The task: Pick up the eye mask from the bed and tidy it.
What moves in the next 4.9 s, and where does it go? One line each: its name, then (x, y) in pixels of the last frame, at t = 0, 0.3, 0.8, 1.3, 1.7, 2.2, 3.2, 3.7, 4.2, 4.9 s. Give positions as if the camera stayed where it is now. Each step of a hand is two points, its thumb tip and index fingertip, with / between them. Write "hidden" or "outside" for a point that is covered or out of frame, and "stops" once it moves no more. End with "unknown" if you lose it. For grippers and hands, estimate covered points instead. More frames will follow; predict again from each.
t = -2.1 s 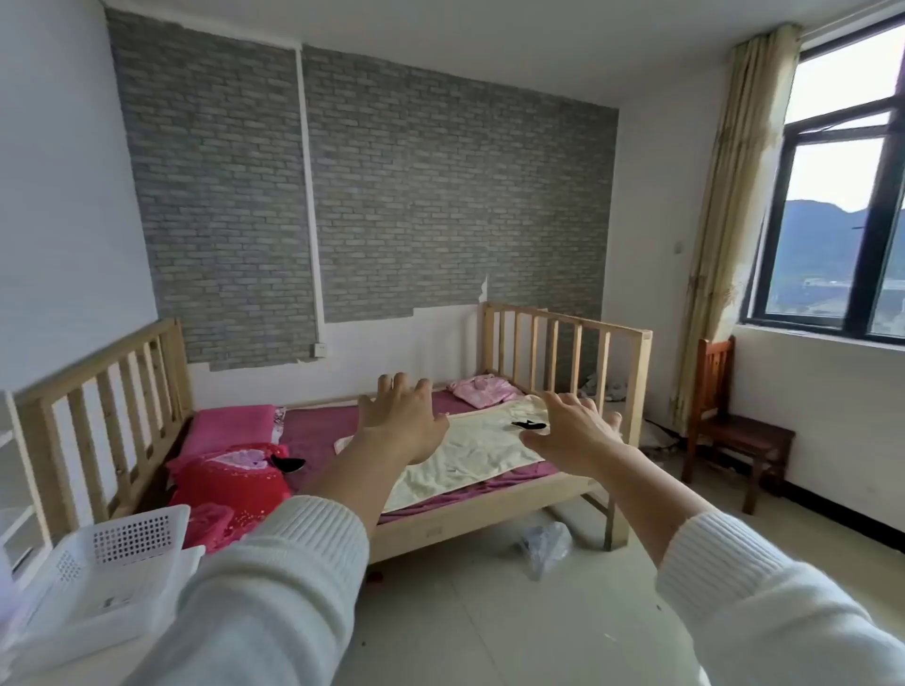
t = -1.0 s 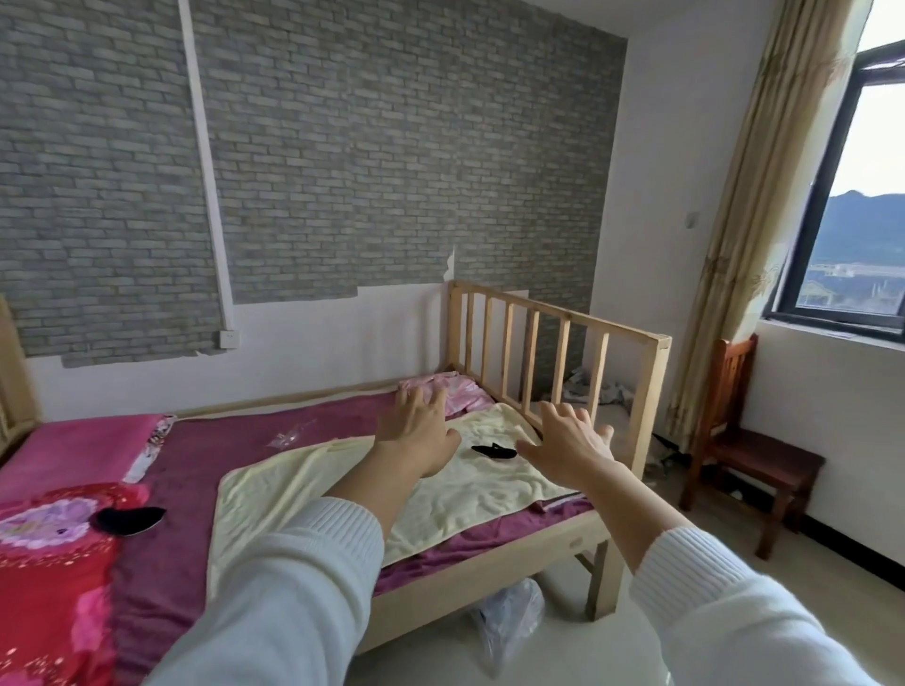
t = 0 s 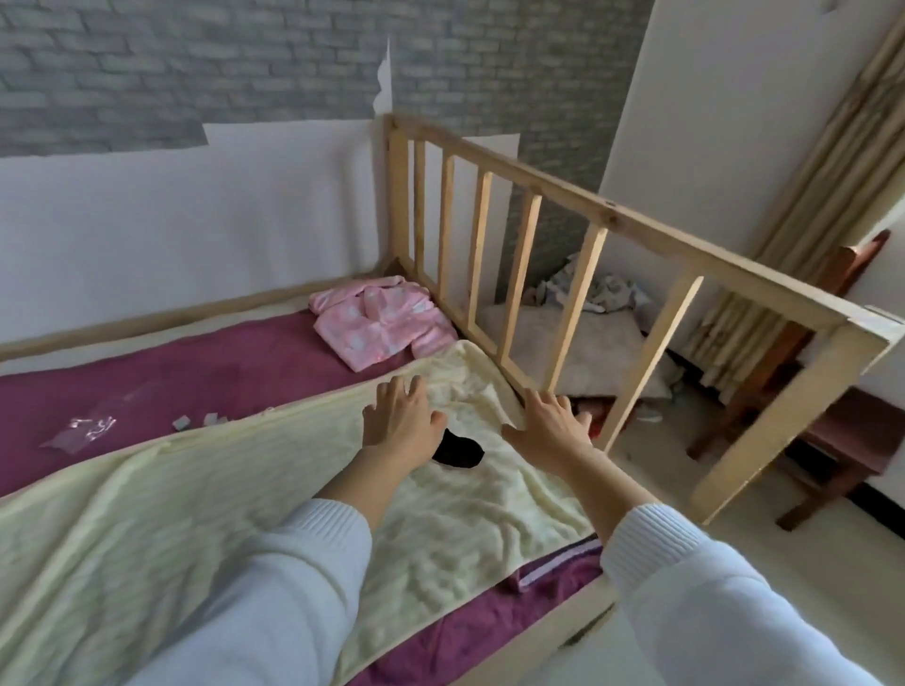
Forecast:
pink and black eye mask: (455, 448) (455, 448) (445, 446) (443, 449) (435, 435) (373, 474) outside outside outside hidden
left hand: (437, 408)/(423, 385) (436, 439)/(424, 427) (434, 449)/(435, 462) (426, 454)/(423, 453) (441, 442)/(432, 423) (358, 480)/(359, 468) outside outside outside unknown
right hand: (500, 424)/(523, 396) (491, 446)/(506, 432) (471, 456)/(486, 438) (473, 444)/(471, 462) (457, 423)/(446, 433) (432, 394)/(423, 393) outside outside outside unknown

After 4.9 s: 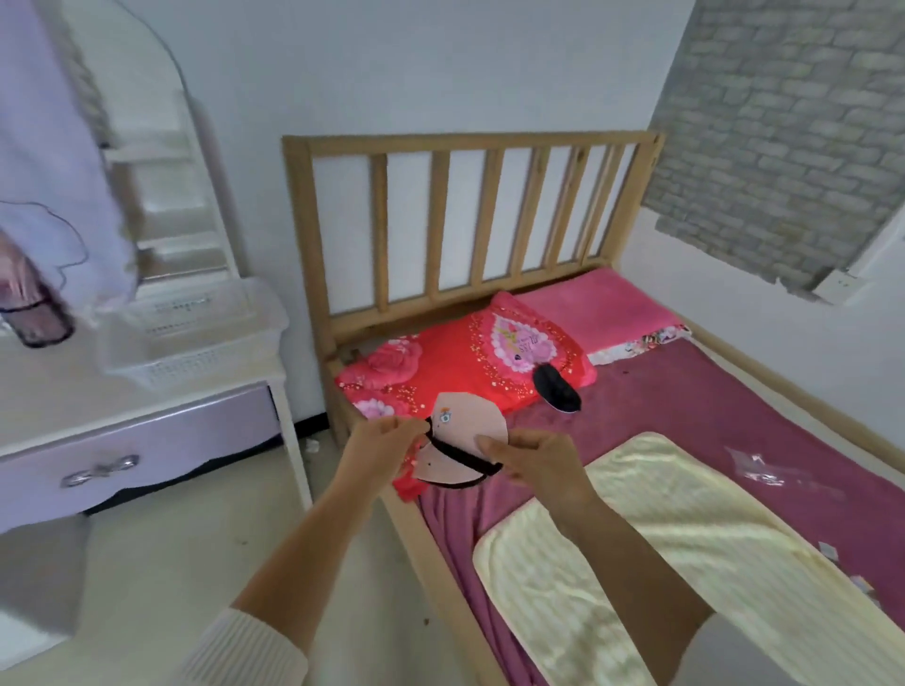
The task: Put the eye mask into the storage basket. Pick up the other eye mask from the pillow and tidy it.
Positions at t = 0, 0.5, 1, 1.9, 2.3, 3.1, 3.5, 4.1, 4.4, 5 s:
pink and black eye mask: (461, 438) (202, 336) (174, 334) (172, 351) stops
purple and black eye mask: (556, 388) (556, 388) (556, 388) (556, 388) (556, 388) (562, 387) (536, 360) (516, 332) (513, 326) (514, 320)
left hand: (424, 428)/(423, 443) (180, 332)/(179, 337) (126, 352)/(106, 328) (366, 333)/(372, 318) (493, 363)/(500, 357) (500, 395)/(507, 385) (537, 336)/(537, 350) (517, 325)/(515, 321) (509, 322)/(518, 314) (508, 309)/(519, 308)
right hand: (481, 443)/(481, 446) (240, 340)/(231, 339) (198, 330)/(193, 325) (402, 344)/(403, 353) (533, 384)/(531, 383) (539, 377)/(541, 383) (542, 357)/(545, 363) (533, 341)/(547, 345) (571, 314)/(576, 318) (558, 350)/(567, 360)

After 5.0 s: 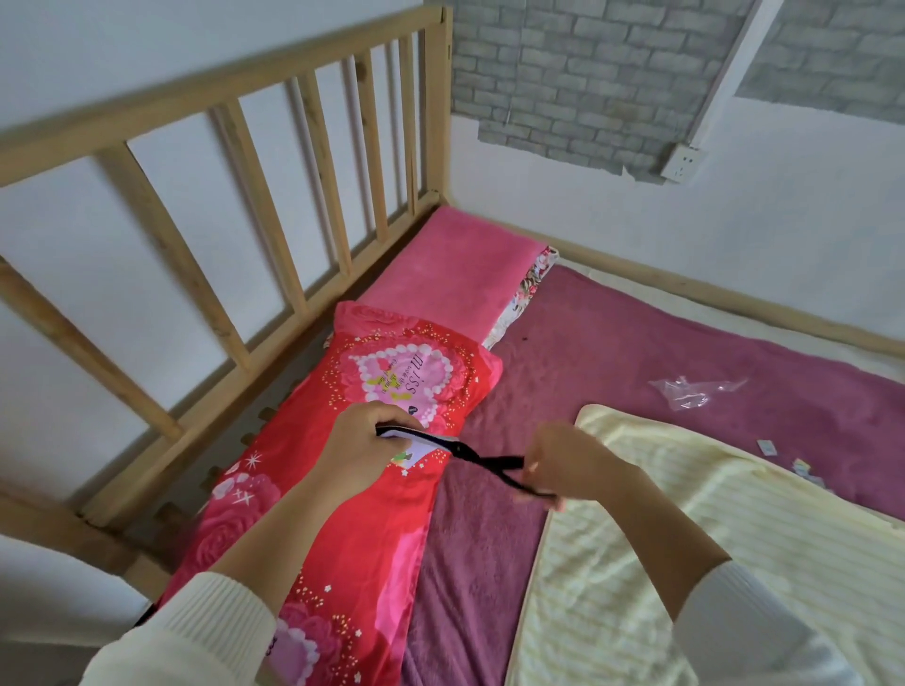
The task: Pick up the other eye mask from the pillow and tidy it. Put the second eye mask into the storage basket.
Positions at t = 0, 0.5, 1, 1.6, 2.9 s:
purple and black eye mask: (416, 443) (448, 445) (463, 438) (435, 482) outside
left hand: (401, 442)/(419, 433) (432, 445)/(440, 439) (425, 415)/(433, 393) (431, 464)/(438, 475) outside
right hand: (516, 482)/(537, 495) (494, 400)/(501, 396) (497, 436)/(502, 438) (448, 472)/(452, 477) outside

